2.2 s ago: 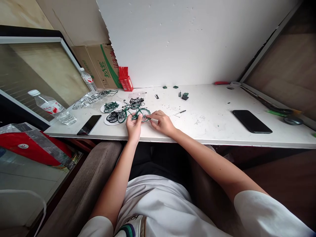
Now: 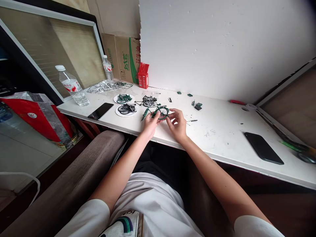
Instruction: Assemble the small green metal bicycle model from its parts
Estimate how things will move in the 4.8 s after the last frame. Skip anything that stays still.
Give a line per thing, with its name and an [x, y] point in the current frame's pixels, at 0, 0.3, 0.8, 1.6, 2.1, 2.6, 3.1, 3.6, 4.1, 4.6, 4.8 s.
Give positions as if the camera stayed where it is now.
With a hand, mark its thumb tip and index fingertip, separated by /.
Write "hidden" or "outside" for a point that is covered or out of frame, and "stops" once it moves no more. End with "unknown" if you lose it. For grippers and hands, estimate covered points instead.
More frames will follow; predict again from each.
thin silver metal bicycle part: [189, 124] [189, 124] hidden hidden hidden [183, 117] [179, 116] [174, 119] [171, 117] stops
left hand: [161, 111]/[158, 113] [159, 110]/[155, 113] [162, 111]/[157, 113] [162, 115]/[157, 114] [163, 116]/[158, 115] [163, 117]/[158, 115] [163, 117]/[158, 114] [165, 120]/[158, 115] stops
right hand: [167, 117]/[170, 110] [165, 118]/[168, 109] [178, 115]/[176, 110] [187, 116]/[185, 117] [182, 117]/[184, 118] [185, 115]/[184, 118] [179, 112]/[180, 117] [176, 116]/[176, 120] [171, 115]/[169, 116] stops

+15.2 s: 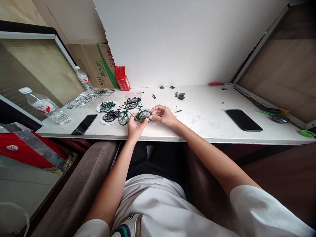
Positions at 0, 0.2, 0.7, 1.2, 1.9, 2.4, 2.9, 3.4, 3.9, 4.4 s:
right hand: [150, 119]/[151, 113] [150, 119]/[151, 113] [150, 119]/[151, 112] [150, 119]/[151, 113] [151, 119]/[152, 113] [151, 118]/[152, 113] [150, 117]/[151, 113] [151, 116]/[151, 113] [151, 114]/[150, 111] [151, 112]/[150, 110]

